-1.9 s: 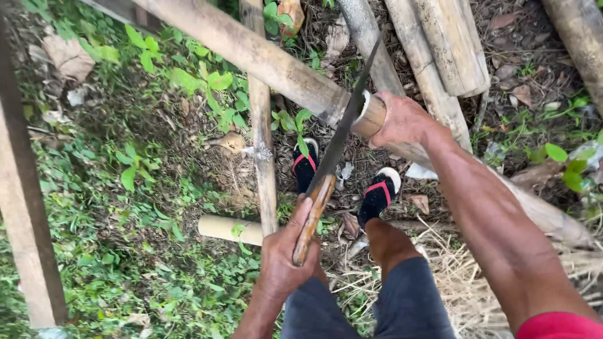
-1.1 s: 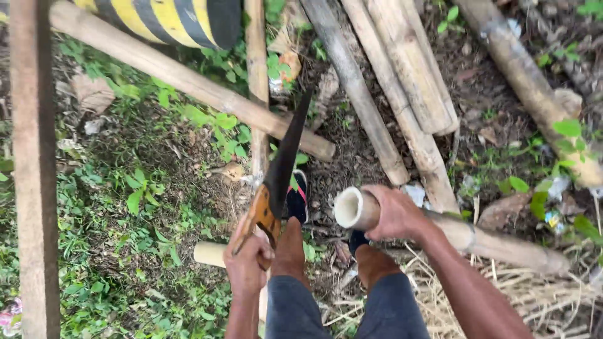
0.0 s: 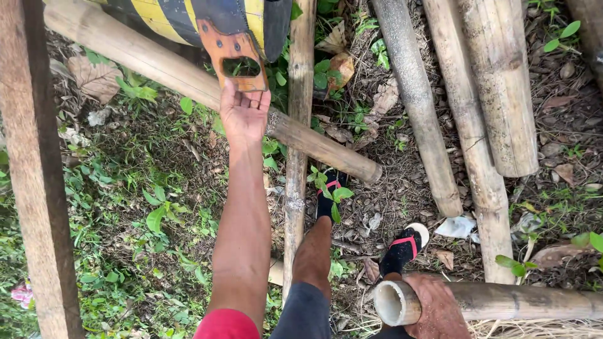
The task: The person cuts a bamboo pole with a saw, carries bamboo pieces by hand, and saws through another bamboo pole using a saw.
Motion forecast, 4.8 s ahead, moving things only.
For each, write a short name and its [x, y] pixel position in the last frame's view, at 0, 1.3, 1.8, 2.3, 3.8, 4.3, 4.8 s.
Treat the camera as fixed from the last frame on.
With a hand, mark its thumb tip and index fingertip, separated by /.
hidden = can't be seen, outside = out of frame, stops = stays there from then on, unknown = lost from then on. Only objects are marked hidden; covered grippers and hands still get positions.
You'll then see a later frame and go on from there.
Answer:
short bamboo piece with open end: [504, 301] outside hidden hidden hidden hidden hidden
short bamboo piece with closed end: [212, 91] [218, 166] [355, 269] outside hidden hidden hidden
left hand: [224, 80]/[239, 77] [313, 200]/[296, 159] [430, 309]/[406, 259] outside unknown
right hand: [413, 327]/[402, 270] outside outside outside unknown

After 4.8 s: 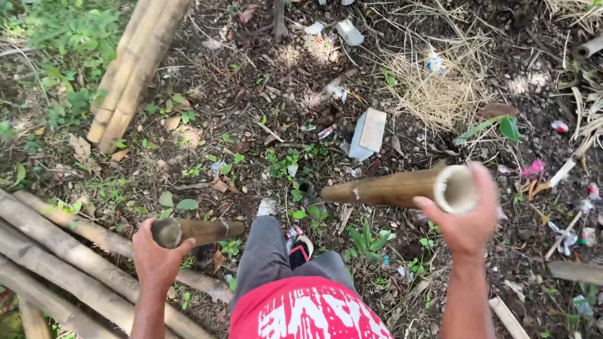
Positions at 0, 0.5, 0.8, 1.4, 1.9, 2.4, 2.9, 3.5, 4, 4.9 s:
short bamboo piece with open end: [396, 189] [362, 155] [352, 82] [334, 48] [326, 33] [322, 74] [317, 67] stops
short bamboo piece with closed end: [198, 232] [203, 215] [201, 213] [195, 221] [222, 214] [237, 158] [284, 109] [316, 130] [316, 84] [316, 84]
left hand: [192, 241]/[155, 219] [185, 178]/[156, 159] [173, 153]/[141, 132] [175, 150]/[138, 139] [231, 139]/[198, 136] [269, 76]/[237, 55] [296, 14]/outside [272, 19]/[261, 19] [265, 76]/[255, 81] [189, 63]/[187, 73]
right hand: [419, 201]/[472, 167] [342, 105]/[369, 60] outside unknown

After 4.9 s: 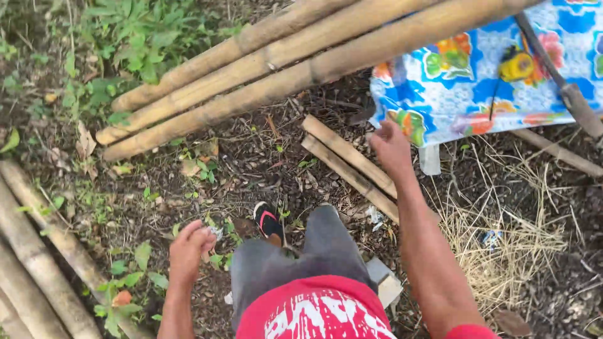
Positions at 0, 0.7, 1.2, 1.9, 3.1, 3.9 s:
long yellowish bamboo pole: [316, 71] [333, 65] [349, 87] [348, 108] [179, 206] [70, 266]
left hand: [205, 235]/[202, 226] [269, 301]/[262, 299] [269, 240]/[264, 239] [262, 128]/[260, 128] outside outside
right hand: [371, 139]/[381, 126] [394, 36]/[389, 40] [397, 75]/[395, 68] [428, 96]/[424, 78] [231, 214]/[219, 186] [154, 280]/[145, 246]

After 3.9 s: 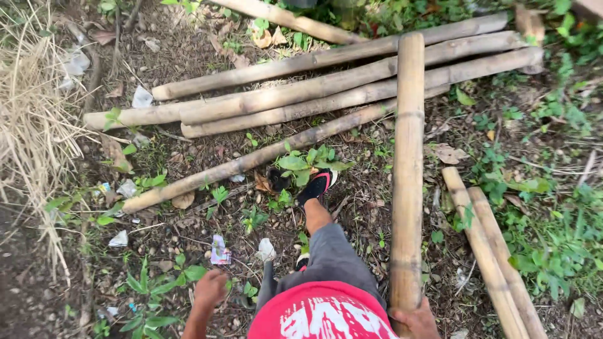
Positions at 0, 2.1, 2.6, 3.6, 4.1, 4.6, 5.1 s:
hand saw with wooden handle: hidden hidden [333, 5] [305, 178] [339, 251] [393, 299] [432, 295]
long yellowish bamboo pole: [407, 217] [367, 192] [399, 282] outside outside outside outside
left hand: [230, 275]/[232, 278] outside [323, 29]/[314, 21] [282, 189]/[277, 185] [340, 235]/[335, 227] [400, 296]/[397, 283] [406, 310]/[404, 302]
right hand: [390, 310]/[410, 287] [329, 233]/[353, 234] [359, 323]/[386, 314] outside outside outside outside

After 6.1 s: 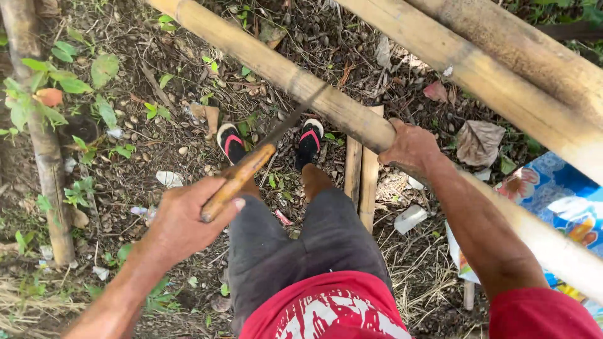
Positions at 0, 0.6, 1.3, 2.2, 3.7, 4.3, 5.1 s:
hand saw with wooden handle: [267, 148] [302, 162] [294, 146] [302, 207] [303, 196] [325, 151] [307, 185]
left hand: [238, 206]/[227, 197] [280, 221]/[274, 194] [272, 195]/[270, 155] [289, 258]/[280, 227] [284, 243]/[280, 214] [307, 199]/[303, 178] [285, 239]/[281, 208]
right hand: [385, 162]/[393, 123] [369, 131]/[381, 119] [369, 134]/[380, 119] [364, 123]/[384, 122] [365, 124]/[386, 123] [360, 128]/[380, 130] [361, 160]/[381, 125]

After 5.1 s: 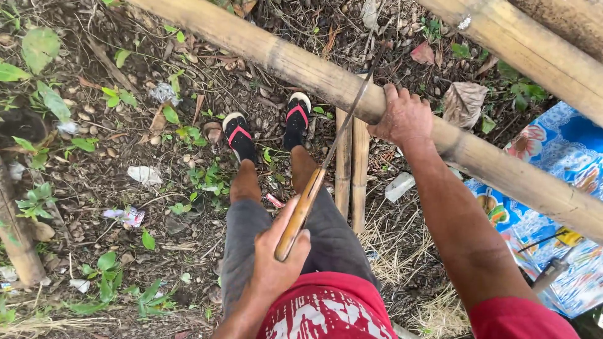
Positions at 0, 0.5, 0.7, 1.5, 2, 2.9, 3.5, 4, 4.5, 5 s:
hand saw with wooden handle: [325, 165] [328, 162] [343, 130] [340, 132] [359, 108] [324, 166] [348, 134] [334, 148] [332, 158] [332, 155]
left hand: [306, 229]/[297, 194] [309, 220]/[302, 185] [323, 188]/[316, 155] [319, 197]/[311, 163] [337, 170]/[330, 135] [299, 240]/[289, 203] [326, 194]/[318, 161] [316, 212]/[309, 174] [311, 225]/[303, 189] [309, 225]/[302, 187]

